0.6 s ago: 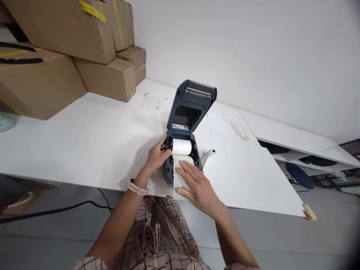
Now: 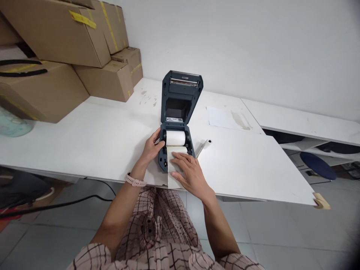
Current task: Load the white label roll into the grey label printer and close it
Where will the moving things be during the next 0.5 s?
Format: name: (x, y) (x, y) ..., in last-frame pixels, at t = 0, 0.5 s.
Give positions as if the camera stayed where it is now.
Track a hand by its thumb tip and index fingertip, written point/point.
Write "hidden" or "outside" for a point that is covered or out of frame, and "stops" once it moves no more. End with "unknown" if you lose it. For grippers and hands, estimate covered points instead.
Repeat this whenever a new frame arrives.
left hand: (166, 140)/(161, 127) (180, 161)/(183, 151)

